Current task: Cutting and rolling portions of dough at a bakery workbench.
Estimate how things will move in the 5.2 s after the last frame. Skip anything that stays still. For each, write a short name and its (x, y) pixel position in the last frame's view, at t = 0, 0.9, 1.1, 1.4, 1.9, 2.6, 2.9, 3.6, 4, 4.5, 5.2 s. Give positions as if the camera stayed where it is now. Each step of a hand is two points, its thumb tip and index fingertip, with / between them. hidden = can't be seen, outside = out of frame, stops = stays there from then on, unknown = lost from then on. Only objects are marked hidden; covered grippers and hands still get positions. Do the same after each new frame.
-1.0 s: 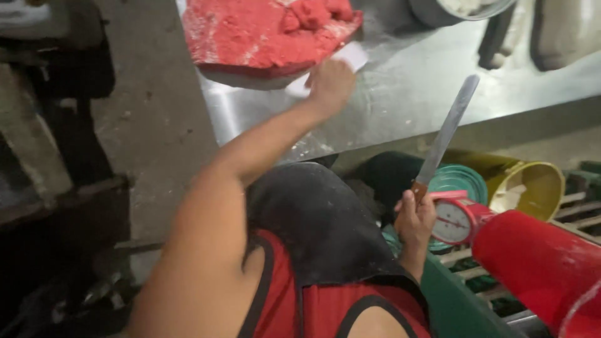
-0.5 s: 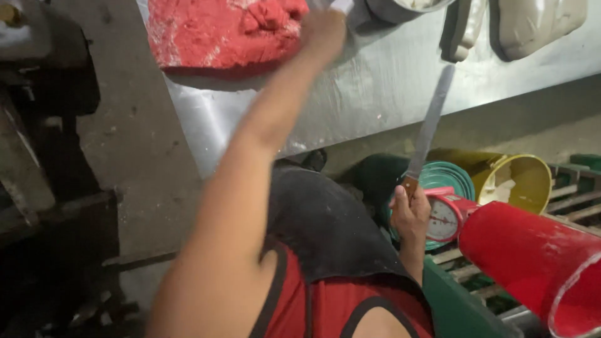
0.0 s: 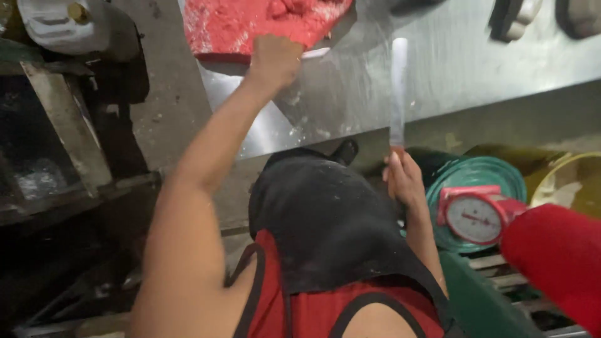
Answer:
white plastic dough scraper: (305, 54) (358, 106) (354, 71) (376, 34) (384, 126) (373, 69) (381, 125) (371, 84) (363, 56) (325, 73) (325, 73)
long knife with wooden handle: (397, 117) (383, 115) (378, 112) (382, 113) (400, 104) (412, 118) (403, 108) (411, 122) (417, 131) (441, 119) (516, 123)
left hand: (296, 62)/(295, 61) (364, 88)/(362, 87) (354, 90)/(354, 88) (366, 47)/(364, 43) (387, 131)/(387, 126) (378, 81)/(375, 78) (392, 121)/(388, 116) (395, 91)/(391, 89) (356, 58)/(361, 28) (391, 122)/(382, 112) (452, 166)/(465, 147)
right hand: (394, 155)/(390, 160) (380, 151)/(374, 157) (376, 151)/(372, 159) (373, 159)/(383, 152) (405, 146)/(391, 144) (409, 148)/(396, 147) (405, 141)/(393, 148) (410, 148)/(396, 148) (413, 161)/(400, 152) (422, 165)/(421, 153) (478, 170)/(494, 154)

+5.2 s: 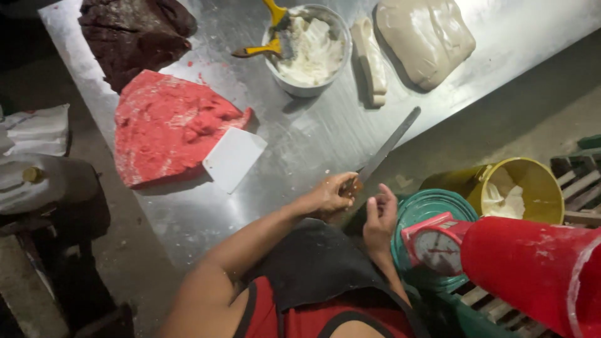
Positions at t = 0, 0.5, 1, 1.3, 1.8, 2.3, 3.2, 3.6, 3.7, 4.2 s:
long knife with wooden handle: (377, 158) (358, 126) (369, 47) (362, 22) (303, 60) (289, 69) (237, 56) stops
strip of pale dough: (370, 61) (370, 61) (370, 61) (370, 61) (354, 12) (338, 25) outside outside outside outside
left hand: (351, 202)/(358, 184) (339, 169)/(338, 154) (350, 109)/(346, 105) (346, 95)/(338, 88) (308, 99)/(297, 90) (302, 81)/(287, 74) (369, 56)/(354, 29) (461, 31)/(461, 0) (471, 33)/outside (416, 32)/(422, 20)
right hand: (371, 201)/(380, 185) (385, 161)/(382, 160) (397, 103)/(396, 100) (404, 88)/(400, 80) (342, 21)/outside (312, 15)/outside outside outside (516, 9)/outside (485, 13)/outside

